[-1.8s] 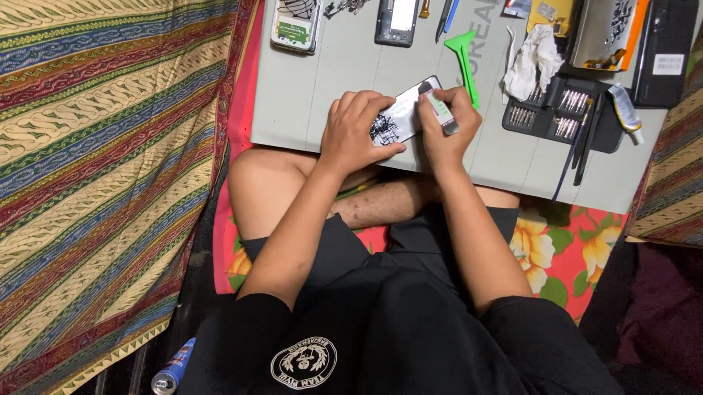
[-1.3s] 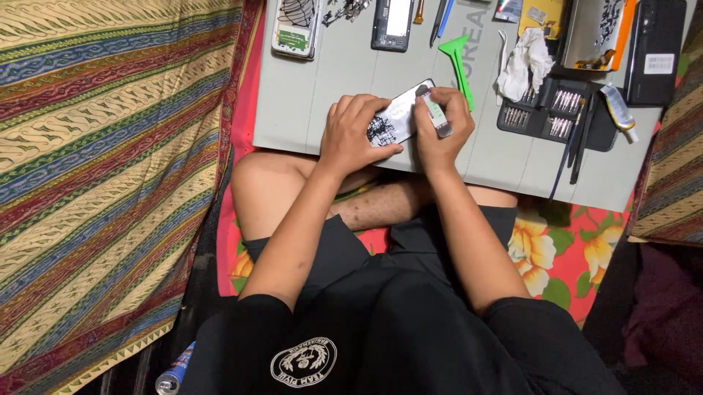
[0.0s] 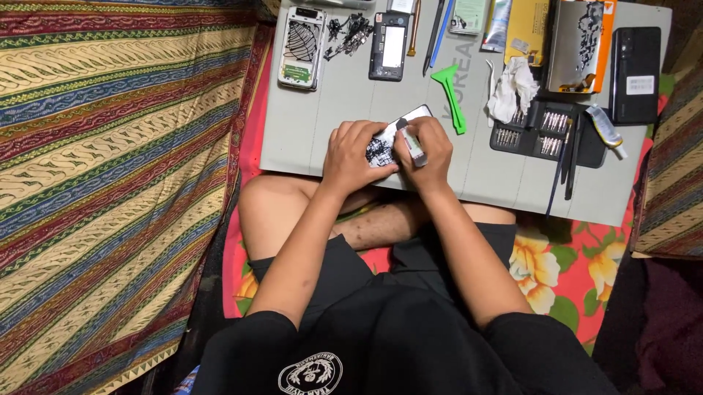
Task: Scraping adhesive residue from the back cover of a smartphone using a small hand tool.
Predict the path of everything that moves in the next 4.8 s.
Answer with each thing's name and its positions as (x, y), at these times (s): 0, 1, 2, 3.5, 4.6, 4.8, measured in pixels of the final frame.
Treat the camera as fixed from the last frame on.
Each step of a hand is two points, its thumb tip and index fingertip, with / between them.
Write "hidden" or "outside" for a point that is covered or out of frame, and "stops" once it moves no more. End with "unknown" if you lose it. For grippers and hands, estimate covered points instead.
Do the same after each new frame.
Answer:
small scraping tool with dark tip and green label: (413, 146) (418, 138) (416, 142) (405, 149) (424, 141) (441, 131)
right hand: (399, 130)/(407, 133) (410, 124)/(416, 128) (405, 127)/(412, 130) (391, 131)/(398, 137) (408, 123)/(414, 128) (431, 113)/(433, 114)

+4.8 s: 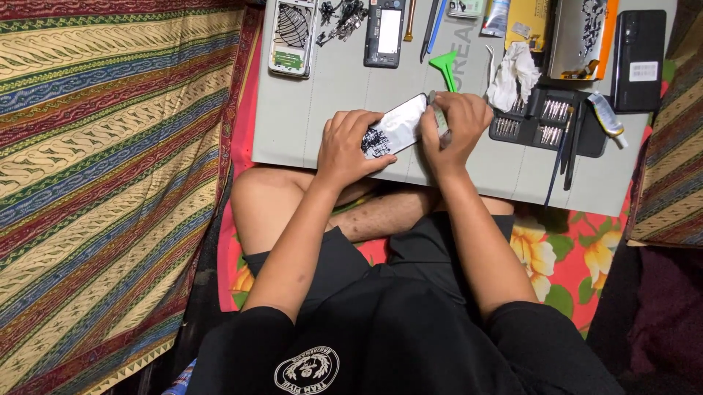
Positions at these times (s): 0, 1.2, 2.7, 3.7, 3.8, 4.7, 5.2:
small scraping tool with dark tip and green label: (440, 121) (411, 147) (415, 142) (406, 145) stops
left hand: (396, 159)/(381, 115) (387, 144)/(381, 116) stops
right hand: (430, 102)/(432, 103) (392, 132)/(400, 129) (402, 128)/(404, 120) (390, 138)/(396, 139) stops

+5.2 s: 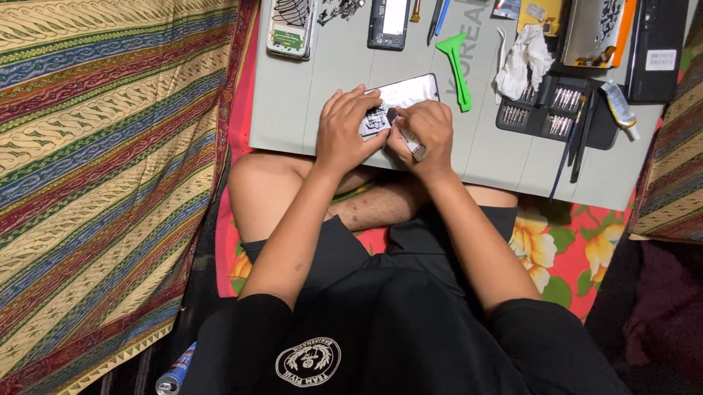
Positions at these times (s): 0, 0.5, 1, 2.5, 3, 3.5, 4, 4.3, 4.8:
right hand: (393, 122)/(399, 128) (395, 120)/(401, 125) (390, 120)/(396, 124) (387, 120)/(393, 126) (387, 115)/(393, 119) (392, 112)/(397, 118) (387, 114)/(393, 119) stops

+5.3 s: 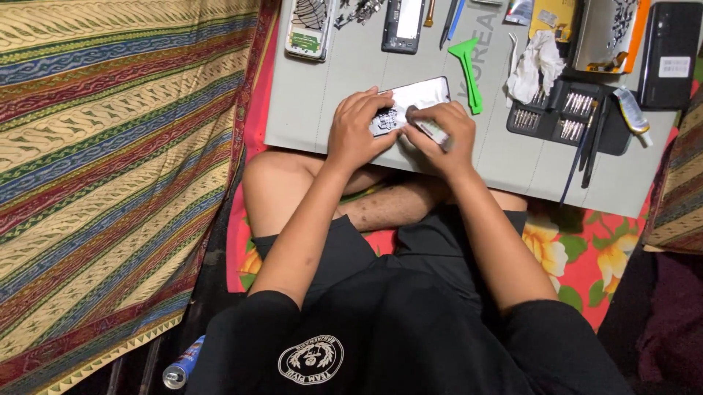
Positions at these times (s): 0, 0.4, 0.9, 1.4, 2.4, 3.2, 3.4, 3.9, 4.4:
small scraping tool with dark tip and green label: (429, 128) (441, 118) (408, 120) (404, 119) (407, 117) (400, 121) (400, 119) (427, 113) (409, 106)
right hand: (402, 125)/(411, 117) (432, 129)/(438, 107) (412, 132)/(409, 126) (410, 130)/(407, 126) (414, 131)/(410, 121) (408, 131)/(405, 125) (403, 124)/(401, 119) (437, 119)/(432, 107) (405, 103)/(419, 101)

